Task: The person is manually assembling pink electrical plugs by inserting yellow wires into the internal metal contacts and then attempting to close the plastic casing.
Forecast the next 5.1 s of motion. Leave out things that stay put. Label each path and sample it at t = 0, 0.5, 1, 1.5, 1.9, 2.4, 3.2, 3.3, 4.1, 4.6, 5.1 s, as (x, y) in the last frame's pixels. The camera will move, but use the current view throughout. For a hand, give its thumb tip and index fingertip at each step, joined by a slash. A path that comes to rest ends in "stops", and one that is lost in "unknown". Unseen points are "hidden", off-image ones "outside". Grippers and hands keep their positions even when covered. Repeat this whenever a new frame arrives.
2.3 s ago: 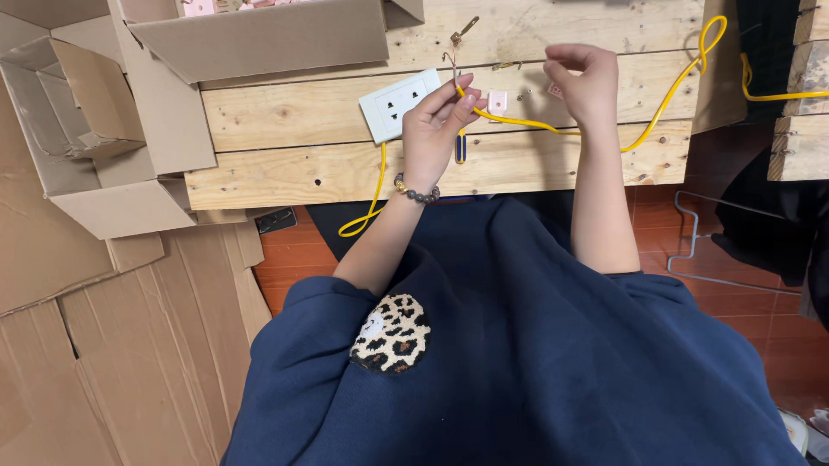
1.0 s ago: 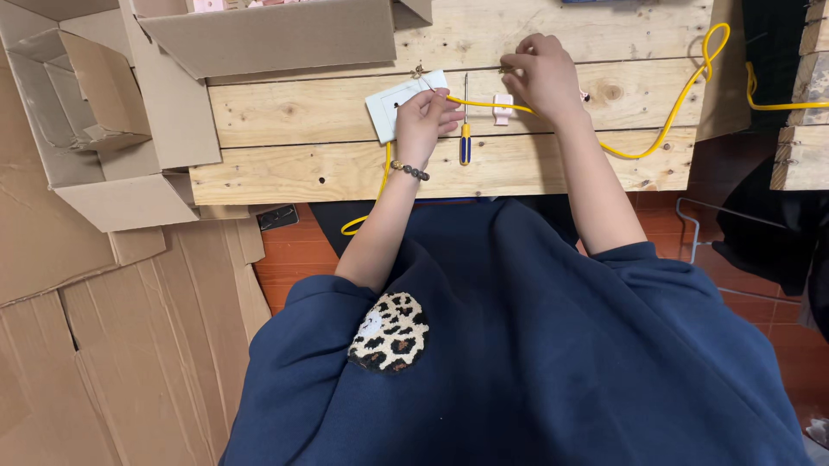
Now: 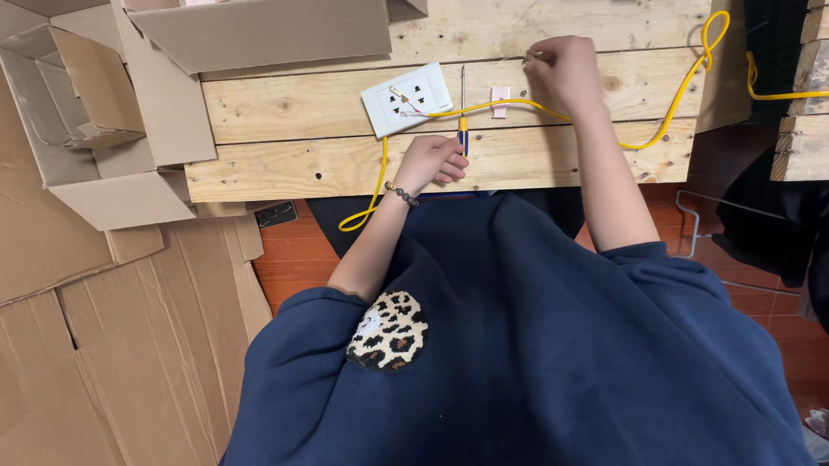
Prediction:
brass plug pin: (528, 57) (527, 56) (542, 60) (573, 68) (577, 96) (581, 133) hidden hidden (578, 18) (591, 73) (542, 151)
left hand: (459, 141)/(465, 153) (467, 151)/(475, 158) (469, 153)/(476, 159) (508, 144)/(515, 130) (555, 148)/(581, 133) (499, 132)/(505, 117) outside (496, 1)/outside (478, 154)/(482, 152) (523, 130)/(531, 118) (531, 142)/(538, 133)
right hand: (528, 64)/(528, 51) (526, 69)/(529, 66) (530, 95)/(535, 103) (569, 75)/(556, 82) (564, 134)/(552, 132) (578, 127)/(564, 116) outside outside/(539, 2) (582, 23)/(580, 29) (598, 74)/(585, 66) (555, 125)/(538, 123)

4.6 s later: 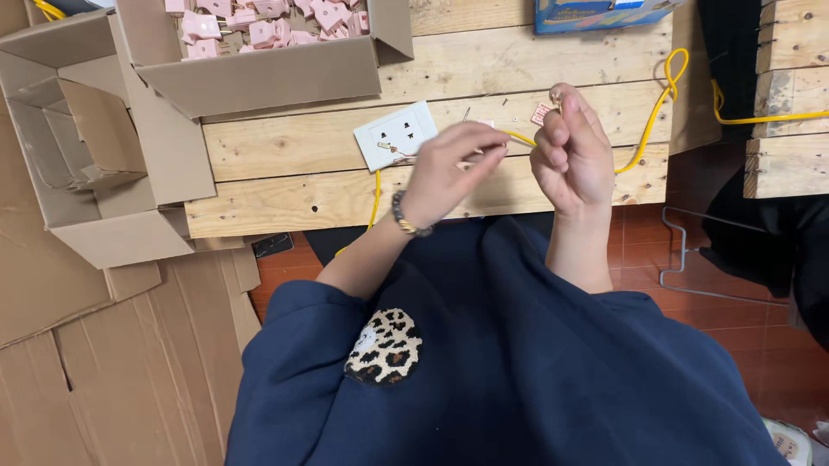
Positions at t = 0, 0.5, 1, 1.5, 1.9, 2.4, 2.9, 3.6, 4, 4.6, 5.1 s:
brass plug pin: (557, 102) (517, 159) (512, 165) (509, 161) (504, 158) (496, 165) (502, 161) stops
left hand: (503, 153)/(510, 142) (508, 165)/(513, 156) (507, 168)/(511, 163) (500, 163)/(506, 156) (500, 172)/(498, 162) (501, 180)/(491, 165) (496, 169)/(497, 160) (497, 167)/(478, 139) (496, 173)/(475, 143) (493, 167)/(474, 132) (491, 160)/(474, 128)
right hand: (569, 100)/(557, 94) (532, 148)/(516, 146) (522, 150)/(501, 145) (524, 152)/(506, 149) (516, 159)/(511, 148) (501, 173)/(504, 161) (504, 169)/(509, 156) (505, 170)/(512, 156) (498, 172)/(511, 154) stops

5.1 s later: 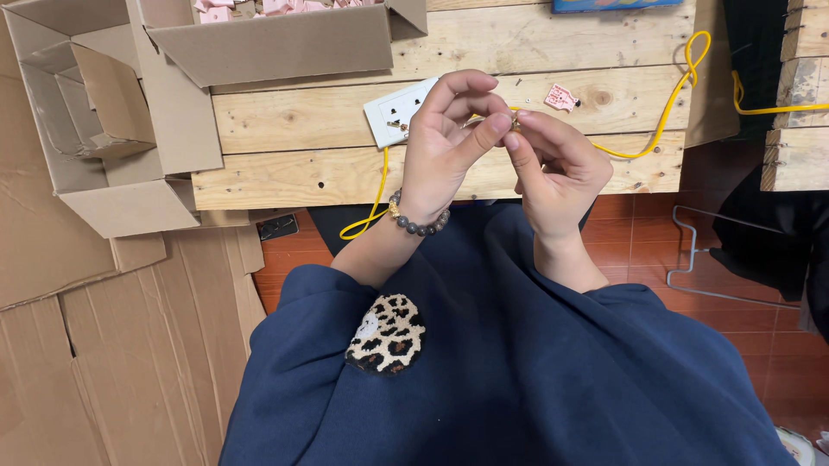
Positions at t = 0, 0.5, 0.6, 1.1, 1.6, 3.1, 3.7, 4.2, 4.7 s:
brass plug pin: (516, 122) (513, 121) (516, 120) (514, 128) (510, 127) (501, 158) (491, 147) (486, 163) (480, 158)
left hand: (506, 121)/(490, 90) (505, 124)/(493, 85) (509, 124)/(494, 89) (507, 127)/(495, 87) (502, 120)/(495, 84) (497, 156)/(505, 151) (492, 158)/(488, 138) (475, 151)/(486, 154) (477, 148)/(484, 146)
right hand: (508, 136)/(525, 118) (509, 135)/(523, 117) (511, 134)/(525, 119) (509, 139)/(523, 118) (507, 140)/(522, 120) (523, 154)/(507, 133) (505, 131)/(499, 129) (491, 138)/(477, 144) (478, 133)/(464, 133)

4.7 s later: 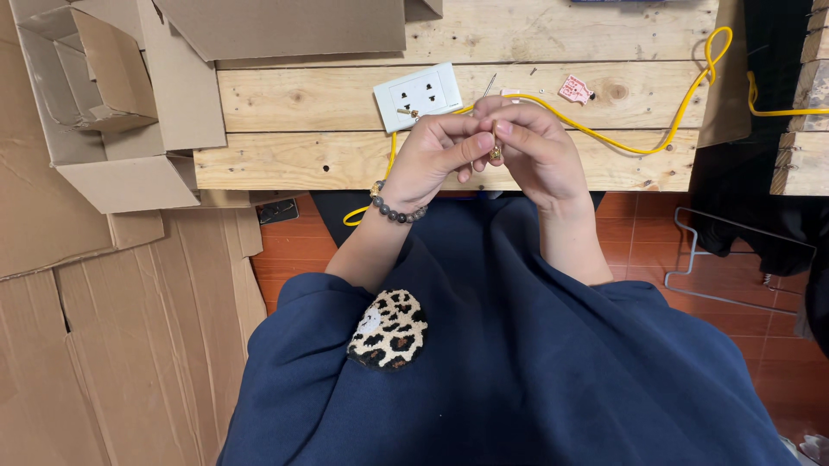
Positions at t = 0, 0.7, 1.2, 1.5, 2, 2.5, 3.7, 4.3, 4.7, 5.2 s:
yellow electrical cable: (644, 151) (644, 151) (639, 148) (638, 146) (651, 148) (665, 150) (666, 152) (669, 150) (667, 146) (663, 145)
brass plug pin: (496, 150) (381, 92) (367, 91) (377, 92) (445, 95) (508, 102) (516, 113) (522, 123) (516, 120) (520, 114)
left hand: (493, 140)/(501, 138) (380, 93)/(384, 89) (361, 92)/(358, 89) (369, 93)/(367, 92) (439, 98)/(441, 95) (497, 94)/(504, 96) (505, 104)/(512, 104) (511, 115)/(516, 115) (506, 110)/(513, 111) (508, 108)/(514, 109)
right hand: (496, 123)/(481, 123) (435, 80)/(428, 74) (428, 111)/(428, 113) (422, 112)/(426, 110) (485, 74)/(483, 74) (521, 96)/(515, 90) (526, 112)/(527, 113) (534, 116)/(532, 118) (532, 117)/(530, 118) (507, 113)/(534, 116)

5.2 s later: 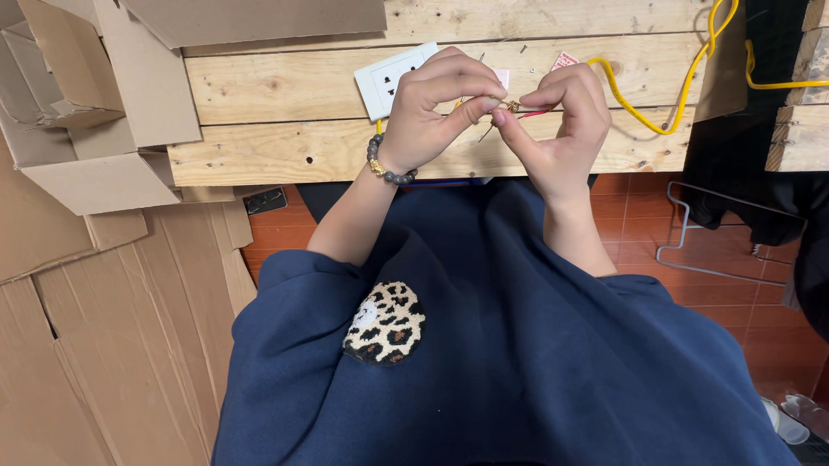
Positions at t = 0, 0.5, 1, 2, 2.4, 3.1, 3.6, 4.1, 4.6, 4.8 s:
brass plug pin: (510, 105) (507, 106) (508, 117) (503, 136) (505, 111) (512, 76) (516, 66) (512, 76) (505, 89) (506, 91)
left hand: (497, 99)/(503, 99) (495, 98)/(502, 98) (501, 102)/(508, 109) (507, 123)/(507, 135) (515, 89)/(513, 104) (505, 54)/(511, 63) (480, 56)/(499, 71) (492, 94)/(496, 90) (494, 83)/(505, 89) (495, 92)/(502, 97)
right hand: (496, 103)/(525, 106) (503, 111)/(517, 103) (518, 116)/(521, 117) (511, 138)/(510, 143) (511, 116)/(512, 122) (525, 89)/(516, 76) (523, 69)/(520, 74) (518, 77)/(513, 79) (518, 92)/(513, 91) (519, 93)/(514, 95)

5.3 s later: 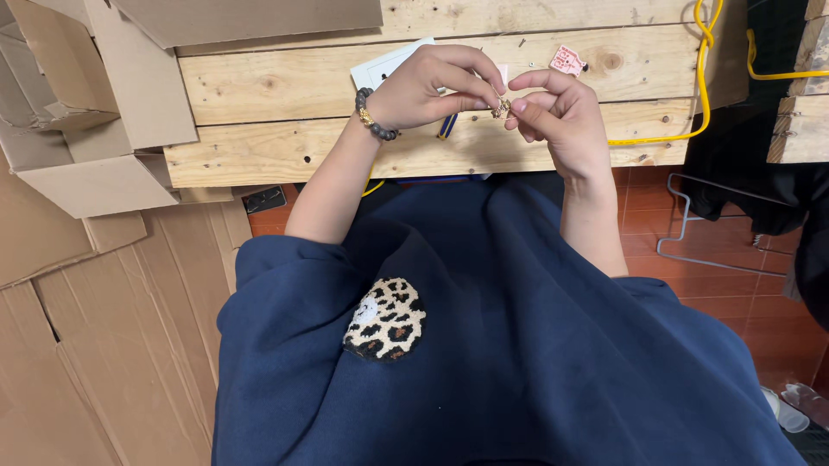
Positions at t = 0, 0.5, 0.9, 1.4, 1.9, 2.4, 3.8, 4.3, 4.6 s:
brass plug pin: (503, 102) (502, 96) (504, 97) (507, 101) (514, 111) (510, 108) (520, 85) stops
left hand: (491, 102)/(499, 106) (489, 93)/(495, 96) (491, 93)/(497, 97) (493, 96)/(499, 101) (499, 107)/(503, 112) (498, 101)/(505, 105) (498, 87)/(510, 86) (494, 84)/(497, 85) (494, 90)/(496, 90)
right hand: (513, 102)/(511, 87) (506, 121)/(515, 104) (532, 105)/(531, 81) (518, 109)/(518, 127) (522, 126)/(527, 137) (523, 106)/(510, 112) (508, 104)/(523, 115) (508, 96)/(520, 106) (508, 99)/(517, 111)

